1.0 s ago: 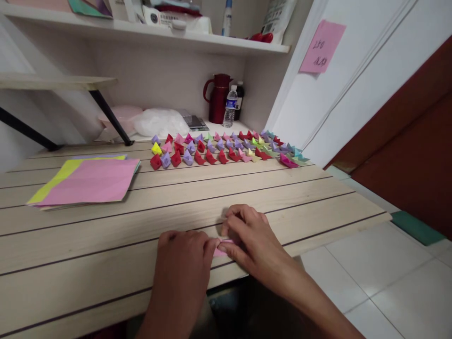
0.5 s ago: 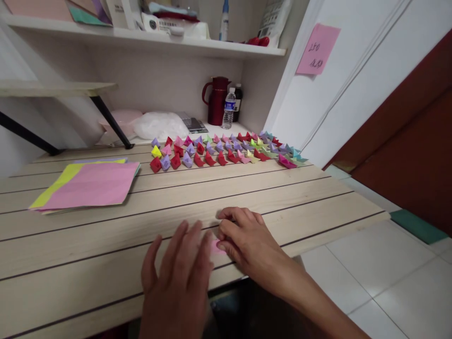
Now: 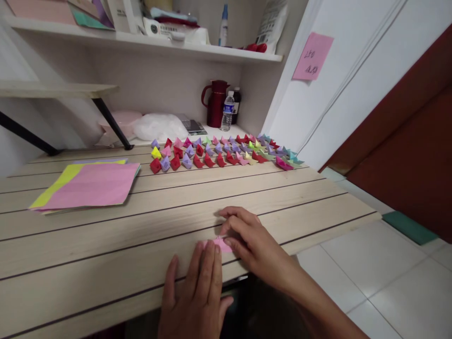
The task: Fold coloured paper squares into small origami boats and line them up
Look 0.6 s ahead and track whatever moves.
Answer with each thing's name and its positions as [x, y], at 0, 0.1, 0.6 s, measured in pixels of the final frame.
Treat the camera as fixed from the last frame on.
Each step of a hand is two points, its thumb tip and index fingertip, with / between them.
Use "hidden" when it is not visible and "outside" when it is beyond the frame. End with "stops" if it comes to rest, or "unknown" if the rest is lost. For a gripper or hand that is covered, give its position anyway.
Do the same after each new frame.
left hand: [224, 285]/[221, 252] [220, 282]/[222, 252] [206, 286]/[222, 255]
right hand: [232, 238]/[223, 238] [246, 239]/[229, 234] [226, 293]/[220, 253]

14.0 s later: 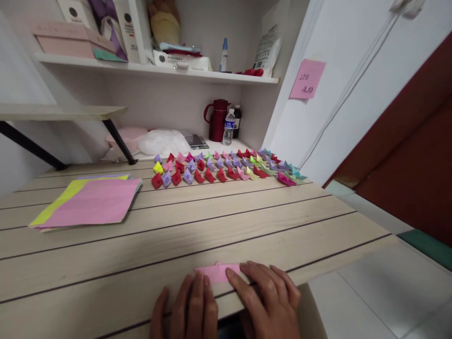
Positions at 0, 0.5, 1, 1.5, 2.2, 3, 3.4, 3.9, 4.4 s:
small pink origami boat: [218, 273] [221, 282] [246, 250] [218, 194] [213, 198] [212, 198] [216, 191] [221, 194] [218, 201]
right hand: [246, 296]/[228, 274] [252, 300]/[234, 281] [250, 257]/[261, 260] [214, 188]/[221, 200] [215, 191]/[215, 202] [215, 195]/[213, 197] [217, 189]/[221, 196] [221, 191]/[226, 198] [220, 198]/[229, 207]

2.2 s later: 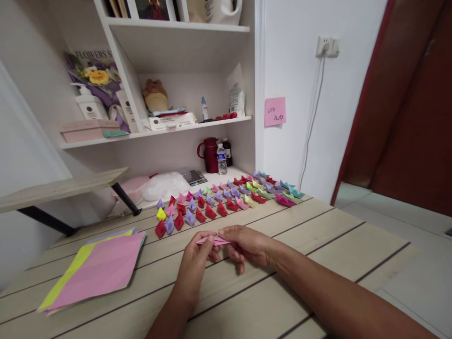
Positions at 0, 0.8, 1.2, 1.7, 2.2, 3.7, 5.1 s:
small pink origami boat: [216, 241] [215, 241] [219, 232] [224, 233] [223, 243] [226, 247] [229, 249]
left hand: [214, 236]/[217, 236] [218, 234]/[220, 239] [204, 229]/[212, 233] [210, 239]/[206, 226] [221, 250]/[223, 246] [221, 249]/[221, 253] [223, 254]/[231, 254]
right hand: [217, 233]/[219, 245] [217, 238]/[216, 240] [219, 229]/[225, 236] [224, 230]/[230, 236] [224, 239]/[234, 247] [231, 244]/[228, 245] [231, 248]/[229, 246]

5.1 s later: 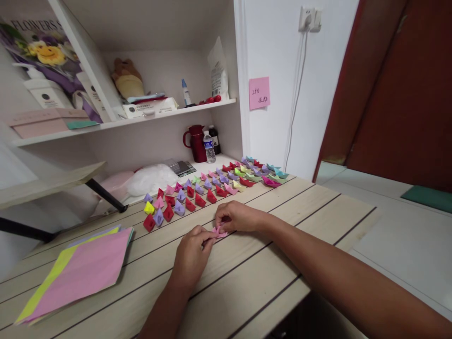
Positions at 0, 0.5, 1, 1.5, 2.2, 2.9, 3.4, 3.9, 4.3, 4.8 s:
small pink origami boat: [219, 234] [219, 233] [219, 231] [220, 227] [219, 228] [212, 223] [262, 196] [267, 191] stops
left hand: [213, 239]/[220, 238] [213, 239]/[221, 237] [212, 238]/[220, 237] [210, 238]/[218, 238] [211, 238]/[219, 237] [204, 224]/[192, 207] [202, 223]/[201, 224] [207, 225]/[203, 227] stops
right hand: [221, 233]/[218, 231] [220, 229]/[218, 230] [220, 225]/[216, 218] [229, 225]/[225, 218] [228, 222]/[222, 213] [225, 225]/[227, 221] [268, 193]/[268, 191] [279, 200]/[276, 194] [282, 189]/[281, 184] [276, 197]/[273, 188]

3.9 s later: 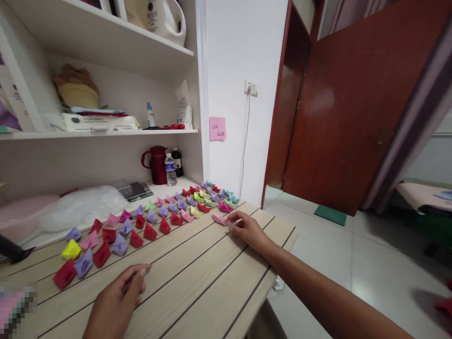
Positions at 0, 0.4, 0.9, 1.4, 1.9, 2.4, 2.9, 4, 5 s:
right hand: [230, 229]/[228, 223] [233, 217]/[233, 212] [228, 226]/[226, 217] [226, 221]/[226, 217] [226, 217]/[227, 212] unknown

